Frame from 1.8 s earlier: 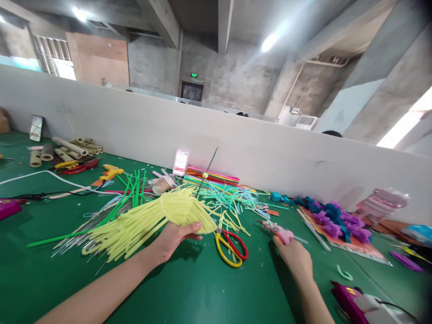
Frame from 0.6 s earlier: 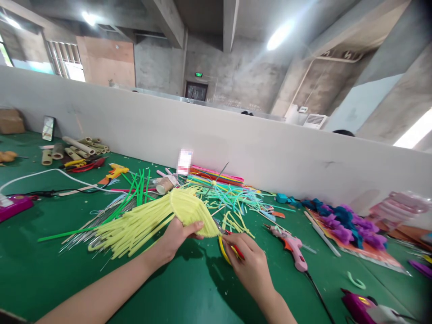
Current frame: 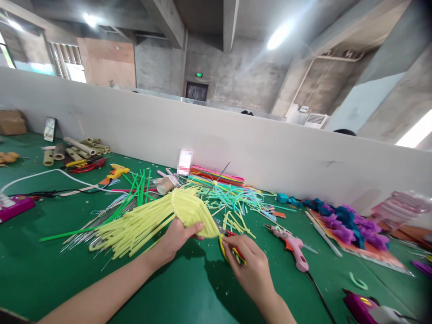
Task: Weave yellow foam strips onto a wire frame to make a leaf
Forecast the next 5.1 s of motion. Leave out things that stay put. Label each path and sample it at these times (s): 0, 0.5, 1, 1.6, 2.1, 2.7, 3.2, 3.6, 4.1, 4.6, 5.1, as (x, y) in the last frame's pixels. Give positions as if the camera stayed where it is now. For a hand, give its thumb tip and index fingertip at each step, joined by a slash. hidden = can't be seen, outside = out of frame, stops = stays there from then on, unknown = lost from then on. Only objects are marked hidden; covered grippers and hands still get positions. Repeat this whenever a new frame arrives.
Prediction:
yellow woven leaf on wire frame: (193, 212) (196, 218) (201, 224) (197, 217) (197, 219) (195, 214) (197, 217) (183, 203) stops
scissors with red and yellow handles: (227, 241) (227, 241) (227, 241) (227, 241) (227, 241) (227, 241) (227, 241) (226, 239) (237, 238) (246, 236) (247, 237)
left hand: (208, 224)/(206, 217) (207, 231)/(207, 226) (214, 241)/(216, 233) (210, 228)/(211, 221) (212, 233)/(212, 224) (210, 226)/(210, 218) (206, 221)/(208, 217) (181, 197)/(188, 196) (178, 195)/(184, 195) (180, 196)/(185, 196) (182, 197)/(186, 198)
right hand: (228, 246)/(222, 242) (228, 245)/(223, 244) (227, 245)/(223, 242) (225, 237)/(222, 238) (226, 236)/(224, 242) (228, 233)/(222, 238) (225, 236)/(221, 244) (231, 244)/(231, 232) (236, 234)/(240, 225) (236, 237)/(240, 227) (253, 229)/(244, 229)

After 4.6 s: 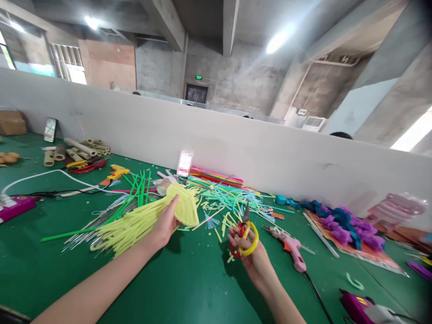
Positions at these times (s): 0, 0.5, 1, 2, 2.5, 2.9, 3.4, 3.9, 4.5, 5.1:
yellow woven leaf on wire frame: (184, 204) (185, 205) (185, 206) (188, 211) (189, 214) (188, 215) (199, 211) stops
scissors with red and yellow handles: (245, 235) (246, 236) (250, 235) (230, 251) (225, 256) (224, 256) (228, 252) (226, 254) (224, 256) (224, 256)
right hand: (236, 237)/(239, 227) (252, 229)/(242, 230) (260, 229)/(245, 223) (222, 257)/(223, 239) (216, 264)/(218, 243) (214, 266)/(216, 244) (217, 258)/(220, 239) (216, 260)/(218, 242) (214, 264)/(218, 246) (213, 264)/(219, 249)

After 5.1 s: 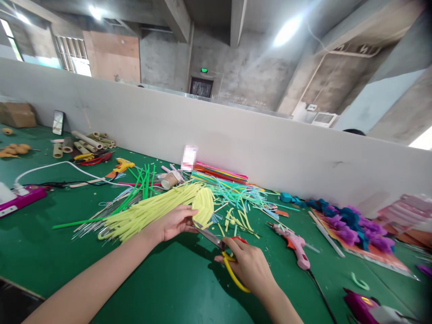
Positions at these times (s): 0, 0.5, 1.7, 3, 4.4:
scissors with red and yellow handles: (228, 251) (225, 254) (226, 251) (223, 262) (223, 262)
left hand: (200, 212)/(200, 212) (199, 211)/(200, 212) (197, 209)/(200, 209) (207, 222)/(208, 208) (209, 222)/(212, 212)
right hand: (217, 258)/(223, 244) (214, 258)/(220, 247) (218, 248)/(231, 250) (218, 231)/(215, 233) (222, 230)/(220, 236)

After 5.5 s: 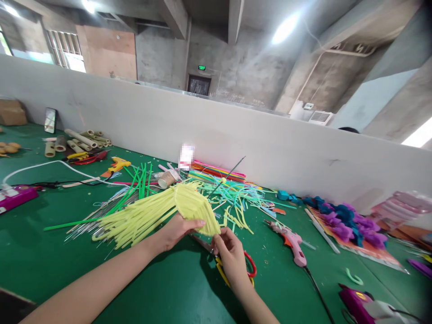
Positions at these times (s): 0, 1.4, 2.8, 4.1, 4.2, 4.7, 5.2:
yellow woven leaf on wire frame: (196, 208) (197, 211) (184, 220) (175, 252) (176, 252) (173, 254) (174, 244)
scissors with red and yellow handles: (220, 261) (220, 261) (223, 260) (238, 232) (239, 236) (240, 245) (237, 253)
left hand: (207, 223)/(210, 213) (206, 220)/(211, 212) (192, 198)/(196, 194) (199, 252)/(201, 235) (198, 252)/(201, 234) (199, 253)/(208, 232) (200, 220)/(204, 221)
right hand: (214, 233)/(215, 240) (217, 232)/(219, 238) (225, 249)/(223, 238) (228, 243)/(238, 219) (226, 247)/(239, 219) (245, 251)/(234, 234) (243, 260)/(227, 243)

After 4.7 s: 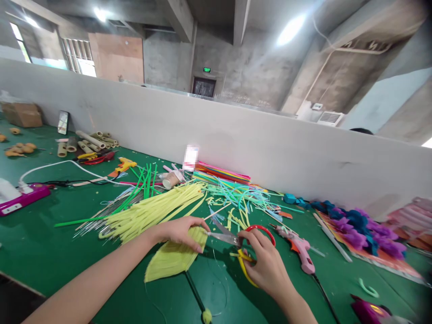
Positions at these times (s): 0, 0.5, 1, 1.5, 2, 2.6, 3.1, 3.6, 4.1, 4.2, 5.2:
yellow woven leaf on wire frame: (176, 255) (178, 245) (179, 247) (178, 252) (178, 253) (177, 256) (174, 263) (173, 263) (172, 267) (171, 267) (187, 251)
scissors with red and yellow handles: (244, 248) (240, 256) (241, 251) (241, 250) (237, 250) (231, 255) (230, 258) (239, 247) (237, 236) (238, 236) (247, 243)
left hand: (202, 255)/(211, 234) (203, 221)/(207, 222) (203, 211)/(211, 222) (201, 209)/(210, 228) (199, 206)/(205, 230) (203, 210)/(207, 234) (201, 211)/(206, 235) (205, 225)/(208, 234) (206, 236)/(206, 234) (204, 241)/(206, 235) (212, 233)/(211, 238)
right hand: (250, 256)/(238, 237) (247, 264)/(231, 246) (243, 256)/(233, 237) (241, 253)/(233, 236) (239, 249)/(232, 239) (231, 252)/(231, 249) (228, 253)/(230, 254) (237, 242)/(240, 242) (241, 242)/(240, 232) (242, 241)/(241, 231) (223, 238)/(219, 246)

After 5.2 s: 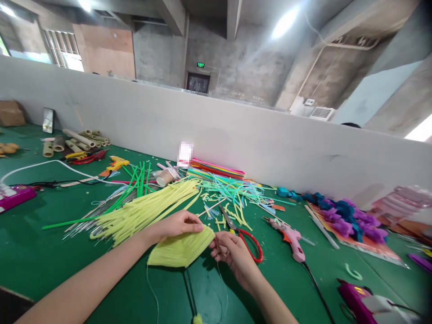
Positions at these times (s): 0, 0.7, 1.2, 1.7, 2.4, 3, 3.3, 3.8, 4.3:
yellow woven leaf on wire frame: (181, 248) (181, 251) (181, 251) (180, 252) (180, 252) (180, 252) (179, 254) (179, 255) (175, 257)
left hand: (206, 228)/(205, 233) (207, 234)/(206, 238) (207, 235)/(206, 238) (206, 236)/(204, 238) (206, 234)/(203, 239) (207, 236)/(204, 239) (203, 256)/(202, 241) (205, 254)/(207, 237) (201, 259)/(203, 244)
right hand: (217, 232)/(213, 240) (215, 240)/(217, 245) (214, 239)/(218, 247) (212, 241)/(216, 247) (211, 238)/(215, 248) (211, 239)/(213, 250) (210, 238)/(212, 250) (208, 241)/(210, 252) (205, 246)/(207, 255)

